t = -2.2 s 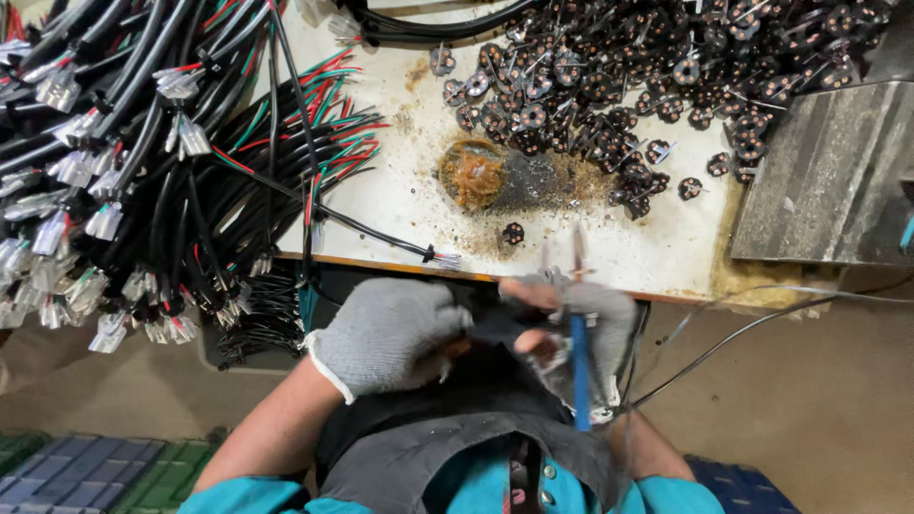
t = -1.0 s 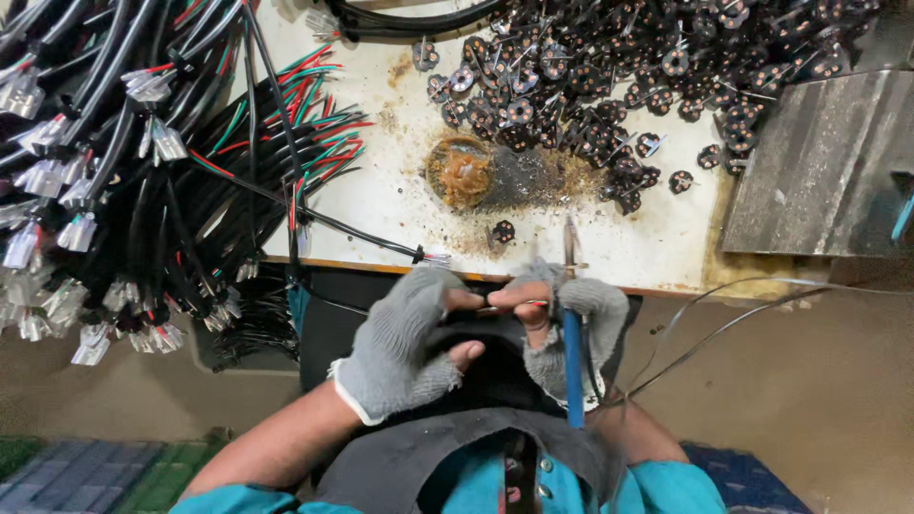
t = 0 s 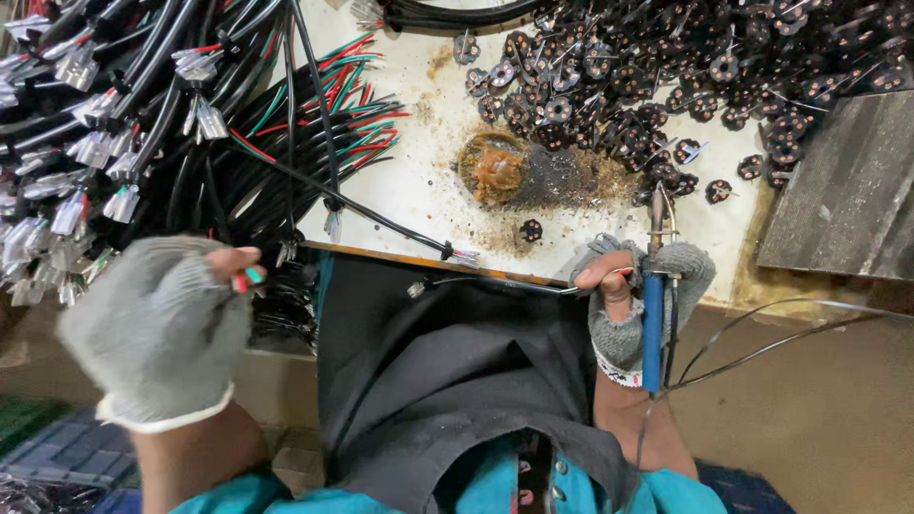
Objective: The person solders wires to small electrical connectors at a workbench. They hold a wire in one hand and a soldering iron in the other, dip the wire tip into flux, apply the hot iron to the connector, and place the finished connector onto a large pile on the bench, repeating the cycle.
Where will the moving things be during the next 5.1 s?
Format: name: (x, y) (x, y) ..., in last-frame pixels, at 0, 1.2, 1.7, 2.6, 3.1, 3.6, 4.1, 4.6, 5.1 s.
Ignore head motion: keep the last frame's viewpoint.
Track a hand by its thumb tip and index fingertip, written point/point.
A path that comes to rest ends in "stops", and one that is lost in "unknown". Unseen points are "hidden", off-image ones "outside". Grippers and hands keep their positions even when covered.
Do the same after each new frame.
blue-handled soldering iron: (653, 294) (635, 297) (602, 342) (581, 334) (583, 320) (576, 325) (583, 334) (588, 319) (576, 286)
thin black cable with colored wires: (514, 283) (508, 285) (471, 309) (441, 315) (434, 311) (434, 309) (435, 305) (437, 306) (404, 218)
black cable with clear plug: (347, 203) (368, 237) (180, 86) stops
black cable with clear plug: (214, 293) (169, 76) stops
left hand: (233, 288)/(238, 266) (393, 247)/(360, 251) (534, 330)/(532, 290) (482, 303)/(470, 317) (492, 318)/(489, 307) (484, 319)/(480, 300) (483, 310)/(470, 305) (489, 318)/(484, 303) (461, 211)/(440, 210)
right hand: (611, 274)/(651, 263) (591, 280)/(634, 263) (542, 322)/(534, 311) (505, 317)/(508, 309) (509, 306)/(517, 303) (504, 305)/(516, 303) (510, 316)/(516, 314) (514, 302)/(521, 297) (543, 243)/(551, 238)

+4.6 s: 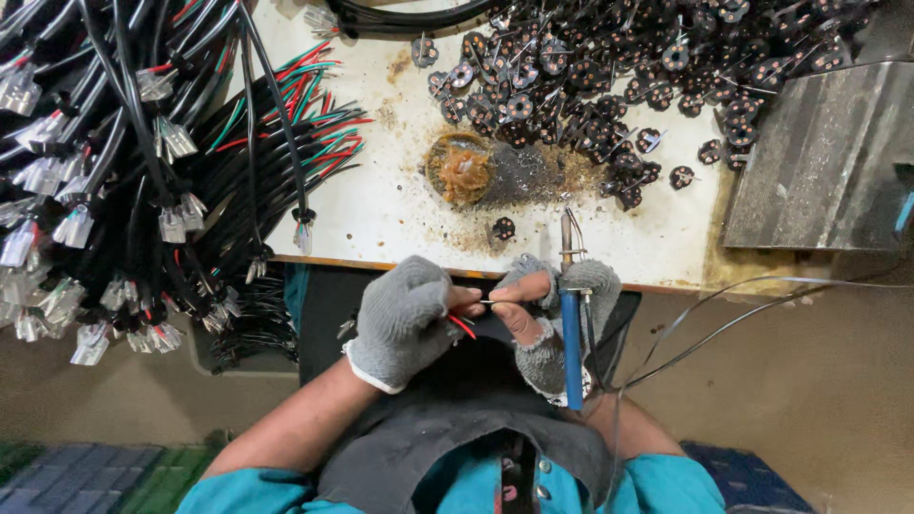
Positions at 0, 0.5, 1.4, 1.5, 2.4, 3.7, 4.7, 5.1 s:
blue-handled soldering iron: (570, 311) (555, 280) (530, 284) (535, 282) (549, 328) (547, 327) (549, 334) (545, 338)
thin black cable with colored wires: (418, 311) (378, 225) (391, 278) (410, 284) (417, 276) (423, 277) stops
small round black connector: (503, 228) (502, 230) (483, 253) stops
left hand: (472, 318)/(466, 304) (435, 214)/(414, 215) (447, 266)/(426, 268) (459, 283)/(443, 280) (463, 270)/(455, 261) (469, 282)/(454, 267) stops
right hand: (495, 301)/(502, 295) (519, 239)/(527, 234) (480, 267)/(499, 260) (473, 280)/(504, 264) (517, 310)/(516, 297) (514, 320)/(518, 300) (521, 324)/(521, 305) (518, 310)/(536, 307)

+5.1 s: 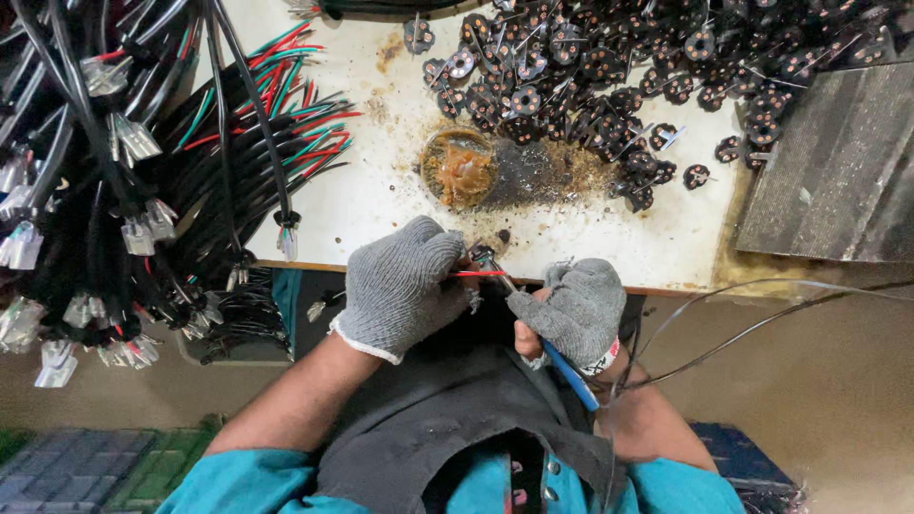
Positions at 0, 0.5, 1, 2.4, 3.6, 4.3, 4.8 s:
blue-handled soldering iron: (543, 334) (552, 333) (559, 281) (561, 287) (555, 318) (578, 270) (572, 271)
thin black cable with colored wires: (421, 280) (421, 281) (418, 277) (425, 288) (418, 317) (370, 185) (368, 188)
small round black connector: (481, 256) (481, 256) (481, 256) (498, 270) (444, 246) (391, 107) (388, 109)
left hand: (467, 282)/(449, 267) (467, 282)/(451, 265) (469, 277)/(450, 266) (454, 304)/(445, 283) (472, 314)/(454, 313) (423, 179)/(401, 178) (420, 179)/(397, 175)
right hand: (515, 305)/(534, 302) (514, 317)/(522, 303) (521, 267)/(543, 240) (497, 272)/(547, 261) (483, 307)/(485, 305) (512, 246)/(520, 239) (508, 245)/(528, 244)

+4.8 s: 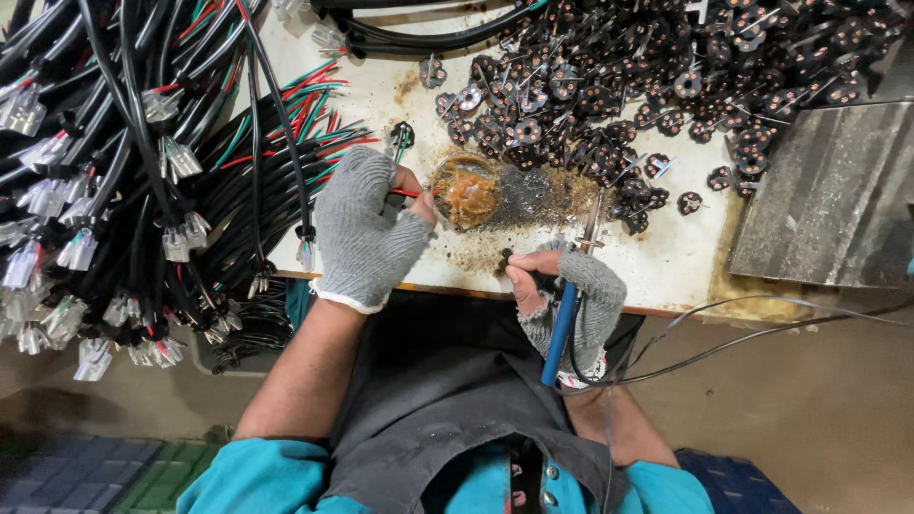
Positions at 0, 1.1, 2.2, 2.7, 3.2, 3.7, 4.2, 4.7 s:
blue-handled soldering iron: (571, 290) (555, 312) (517, 295) (519, 302) (535, 343) (518, 350) (517, 347) (524, 352)
thin black cable with colored wires: (381, 207) (416, 315) (418, 284) stops
small round black connector: (403, 136) (477, 273) (468, 264) (467, 264) (470, 262) stops
left hand: (430, 199)/(409, 196) (443, 338)/(442, 331) (458, 281)/(450, 268) (462, 272)/(448, 263) (467, 270)/(453, 268) (466, 276)/(455, 269) stops
right hand: (511, 263)/(530, 263) (478, 300)/(501, 264) (482, 284)/(480, 263) (476, 304)/(486, 270) (502, 324)/(506, 307) (500, 340)/(494, 327) (500, 337)/(499, 327) (511, 333)/(511, 326)

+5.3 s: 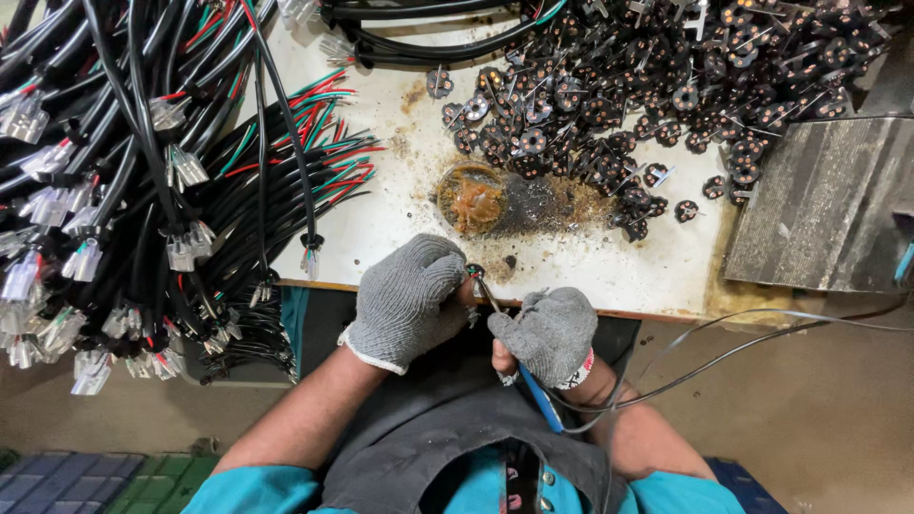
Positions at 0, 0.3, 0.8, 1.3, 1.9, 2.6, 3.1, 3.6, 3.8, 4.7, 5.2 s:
blue-handled soldering iron: (518, 357) (522, 356) (539, 309) (529, 293) (529, 304) (581, 303) (646, 292) (602, 324) (549, 315) (544, 300) (541, 291)
thin black cable with colored wires: (424, 294) (423, 295) (425, 295) (425, 296) (425, 293) (398, 294) hidden hidden hidden hidden hidden
small round black connector: hidden hidden hidden hidden hidden hidden hidden hidden (483, 289) (496, 263) (498, 266)
left hand: (468, 287)/(458, 281) (470, 284)/(458, 281) (468, 275)/(459, 273) (465, 279)/(459, 273) (462, 276)/(458, 268) (409, 305)/(409, 285) (485, 333)/(489, 304) (485, 315)/(481, 274) (494, 315)/(481, 283) (484, 314)/(458, 306) (283, 202)/(256, 179)
right hand: (505, 341)/(497, 327) (508, 342)/(498, 324) (516, 289)/(510, 274) (489, 281)/(490, 266) (497, 283)/(486, 267) (515, 271)/(514, 261) (588, 253)/(627, 241) (553, 273)/(564, 271) (502, 288)/(504, 280) (500, 275)/(512, 263) (494, 279)/(510, 275)

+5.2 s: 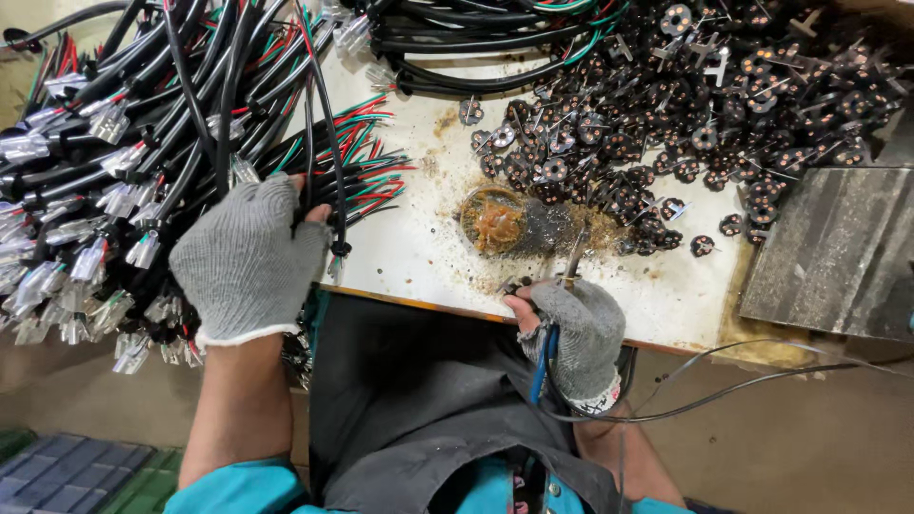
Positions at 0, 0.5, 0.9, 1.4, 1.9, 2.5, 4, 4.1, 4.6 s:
blue-handled soldering iron: (554, 314) (610, 364) (569, 362) (582, 337) (576, 344) (576, 352) (558, 329) (558, 329) (598, 352)
thin black cable with colored wires: (308, 178) (433, 353) (440, 348) (441, 330) (443, 324) (445, 322) (400, 235) (398, 234) (438, 306)
left hand: (317, 210)/(295, 187) (417, 368)/(427, 349) (483, 378)/(494, 326) (483, 344)/(489, 325) (491, 332)/(484, 323) (490, 332)/(485, 318) (451, 237)/(433, 231) (451, 234)/(433, 229) (488, 305)/(477, 301)
right hand: (509, 299)/(524, 296) (533, 343)/(545, 326) (503, 346)/(512, 344) (521, 328)/(544, 318) (508, 328)/(528, 321) (511, 329)/(526, 330) (513, 301)/(539, 302) (511, 304)/(537, 306) (539, 364)/(555, 318)

